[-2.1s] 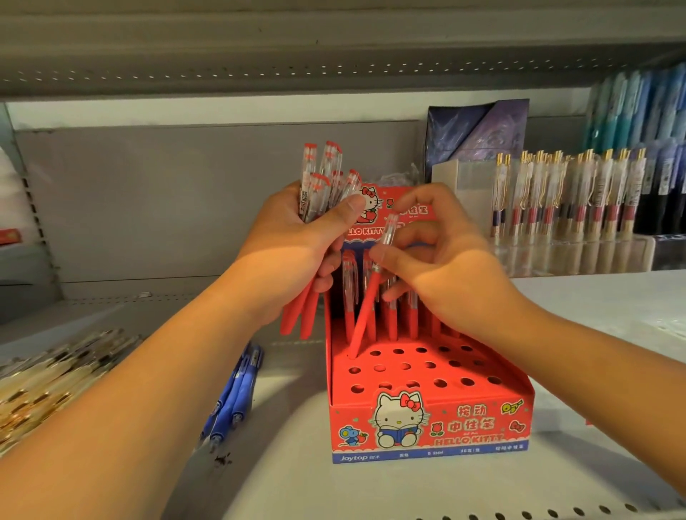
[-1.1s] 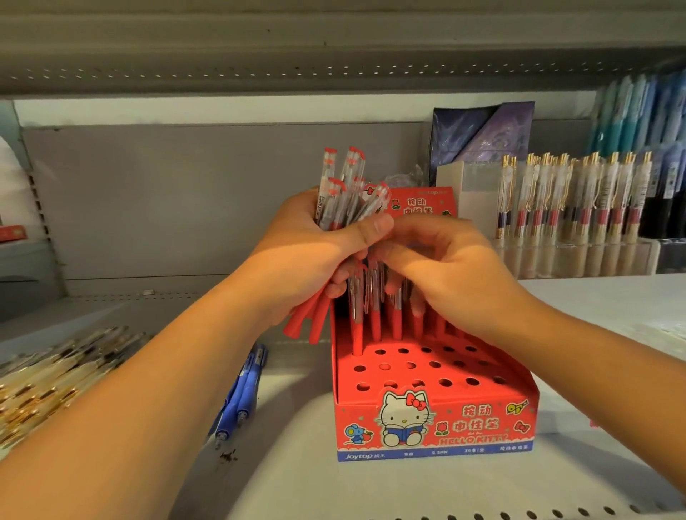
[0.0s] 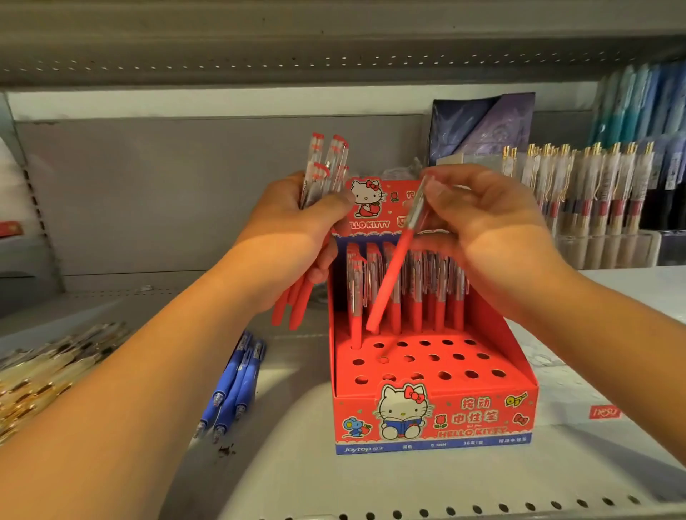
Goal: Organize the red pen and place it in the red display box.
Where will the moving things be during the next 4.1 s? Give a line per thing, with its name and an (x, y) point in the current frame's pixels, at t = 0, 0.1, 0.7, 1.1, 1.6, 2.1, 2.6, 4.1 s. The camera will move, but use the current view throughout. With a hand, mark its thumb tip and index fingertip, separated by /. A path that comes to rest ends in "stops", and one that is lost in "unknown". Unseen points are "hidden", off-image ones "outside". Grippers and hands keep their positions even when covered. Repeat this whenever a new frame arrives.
bunch of red pens: (311, 231) (312, 229) (321, 234) (326, 236) (343, 249) (326, 241) (322, 240) (343, 255)
red pen with clear top: (400, 252) (398, 265) (387, 278) (378, 299) stops
red pen with clear top: hidden hidden hidden hidden (354, 269) (381, 243) (413, 271) (401, 301)
left hand: (349, 194)/(341, 210) (354, 189)/(347, 207) (359, 198)/(352, 200) (371, 200)/(365, 215) (397, 223)/(396, 222) (375, 193)/(376, 210) (368, 194)/(359, 202) (400, 215)/(400, 207)
right hand: (422, 189)/(420, 179) (412, 200)/(413, 187) (391, 225)/(391, 206) (372, 269)/(368, 259) (394, 215)/(397, 198) (424, 179)/(428, 159) (413, 212)/(417, 197) (379, 245)/(387, 211)

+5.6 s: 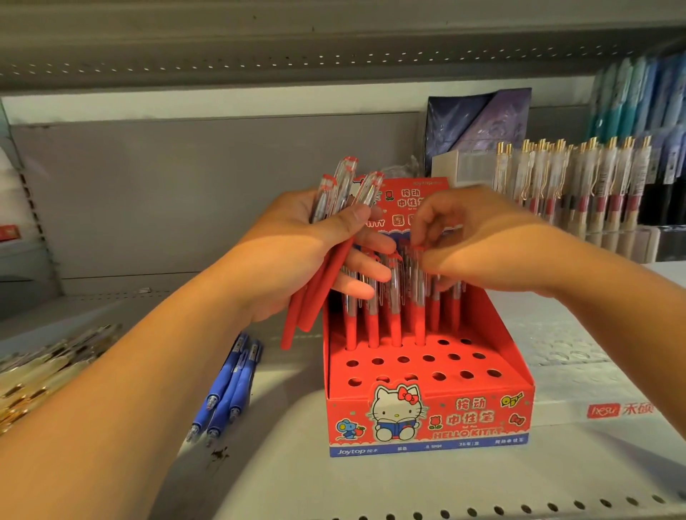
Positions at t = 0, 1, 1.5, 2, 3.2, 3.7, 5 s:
bunch of red pens: (329, 250) (324, 257) (323, 250) (346, 262) (346, 278) hidden hidden
red pen with clear top: hidden (367, 246) (441, 273) (452, 270) (443, 301) stops
red pen with clear top: hidden hidden hidden (357, 258) (374, 265) (454, 273) (470, 293)
left hand: (368, 209)/(378, 218) (382, 215)/(386, 234) (344, 230)/(356, 226) (375, 233)/(399, 227) (392, 243)/(403, 222) (382, 240)/(380, 229) (386, 226)/(375, 207)
right hand: (417, 259)/(407, 245) (423, 204)/(414, 178) (446, 215)/(426, 197) (450, 211)/(435, 202) (420, 193)/(412, 174) (439, 187)/(447, 184) (446, 239)/(473, 253)

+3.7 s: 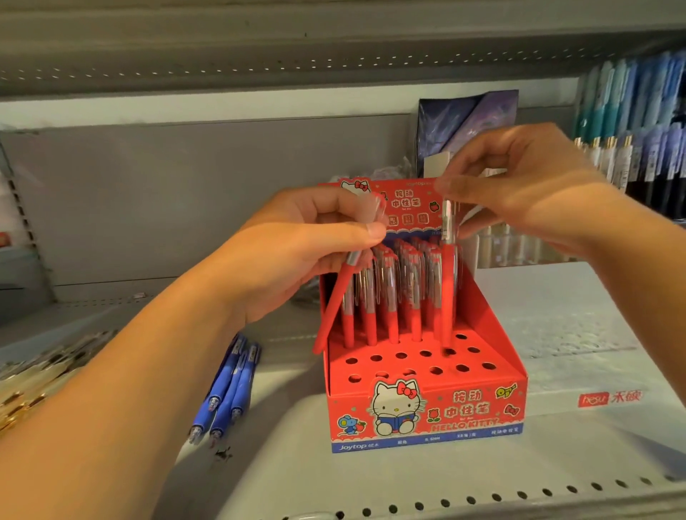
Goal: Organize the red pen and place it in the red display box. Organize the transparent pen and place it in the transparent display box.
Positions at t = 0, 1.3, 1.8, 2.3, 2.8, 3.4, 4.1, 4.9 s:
red pen with clear top: (448, 270) (463, 290) (463, 318) hidden hidden hidden hidden hidden
red pen with clear top: (346, 274) (355, 271) (350, 256) (361, 272) (345, 302) (347, 311) (349, 324) hidden
left hand: (378, 240)/(376, 230) (382, 226)/(371, 208) (378, 210)/(364, 198) (317, 244)/(319, 243) (324, 293)/(351, 300) (319, 292)/(348, 293) (95, 413)/(113, 381) outside
right hand: (431, 188)/(439, 185) (440, 238)/(466, 251) (359, 248)/(387, 206) (356, 261)/(362, 182) (342, 300)/(334, 241) (343, 326)/(331, 265) (188, 450)/(181, 349) outside/(43, 347)

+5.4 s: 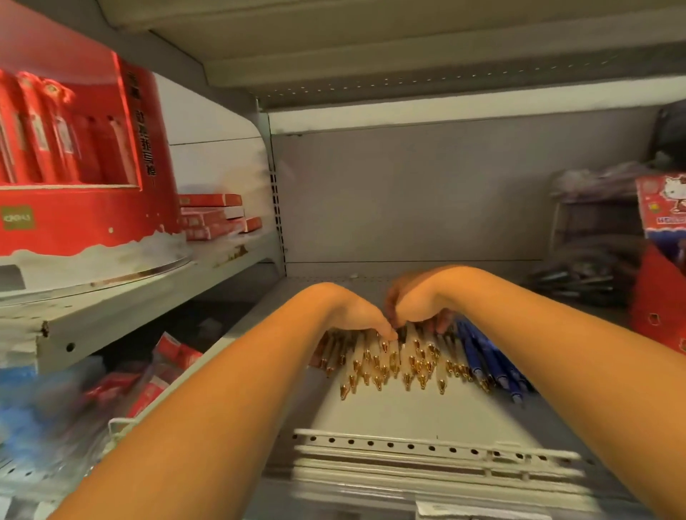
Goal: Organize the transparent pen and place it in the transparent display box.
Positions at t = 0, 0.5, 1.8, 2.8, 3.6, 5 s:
bunch of transparent gold-trimmed pens: (359, 354) (354, 353) (319, 329) outside outside outside
left hand: (395, 330)/(361, 341) (381, 339)/(357, 349) (335, 330)/(335, 333) outside outside outside
right hand: (394, 322)/(395, 322) (387, 326)/(383, 322) (387, 302)/(379, 308) outside unknown

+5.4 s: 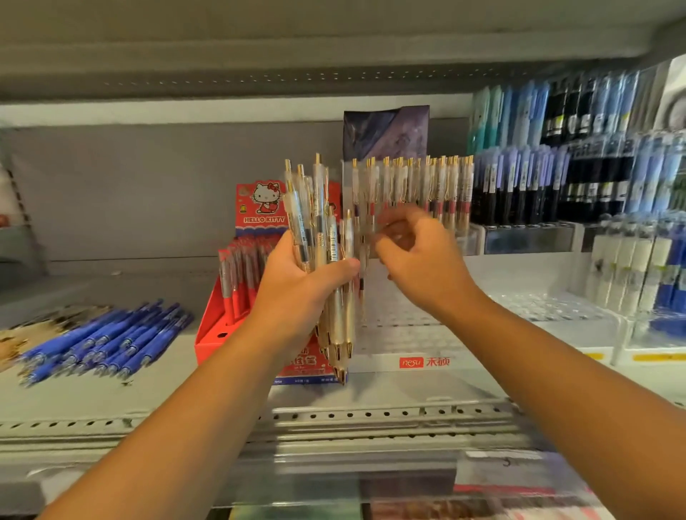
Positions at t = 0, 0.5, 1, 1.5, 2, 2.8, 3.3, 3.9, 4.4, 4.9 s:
transparent gold-trimmed pen: hidden (353, 289) (364, 238) (364, 251) (361, 274) (354, 292) stops
transparent gold-trimmed pen: hidden hidden hidden hidden hidden hidden (338, 289) (395, 250) (374, 275) (376, 289)
left hand: (360, 262)/(345, 227) (358, 260)/(348, 228) (346, 260)/(336, 227) (346, 259)/(339, 229) (351, 262)/(342, 235) (350, 261)/(342, 226) (355, 262)/(348, 230) (352, 261)/(346, 233) (356, 264)/(347, 232) (359, 264)/(349, 232)
right hand: (370, 234)/(368, 220) (356, 241)/(360, 221) (393, 207)/(390, 180) (388, 224)/(379, 197) (387, 247)/(368, 228) (375, 234)/(372, 222) (360, 246)/(356, 246) (415, 203)/(427, 198) (379, 245)/(388, 237) (385, 252)/(389, 247)

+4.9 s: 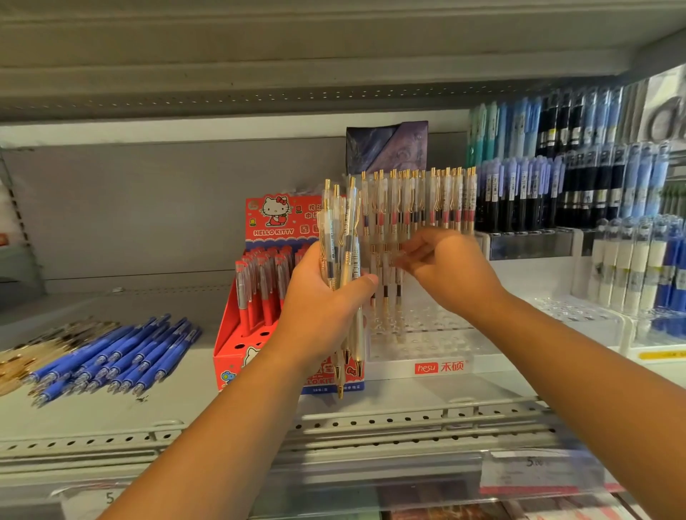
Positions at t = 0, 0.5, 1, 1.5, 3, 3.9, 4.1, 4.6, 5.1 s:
transparent gold-trimmed pen: hidden hidden (365, 294) (425, 253) (414, 291) stops
transparent gold-trimmed pen: hidden hidden hidden hidden (370, 274) (398, 264) (436, 249) (435, 267) (425, 288)
left hand: (375, 272)/(365, 240) (384, 280)/(374, 239) (385, 272)/(375, 237) (367, 270)/(363, 248) (374, 287)/(374, 245) (364, 271)/(363, 247) (363, 267)/(360, 241) (366, 267)/(368, 243) (372, 265)/(370, 236)
right hand: (395, 260)/(399, 256) (357, 254)/(359, 215) (366, 254)/(368, 228) (432, 219)/(433, 196) (371, 237)/(373, 222) (419, 231)/(418, 216) (457, 219)/(453, 200) (451, 237)/(439, 214) (430, 259)/(424, 245)

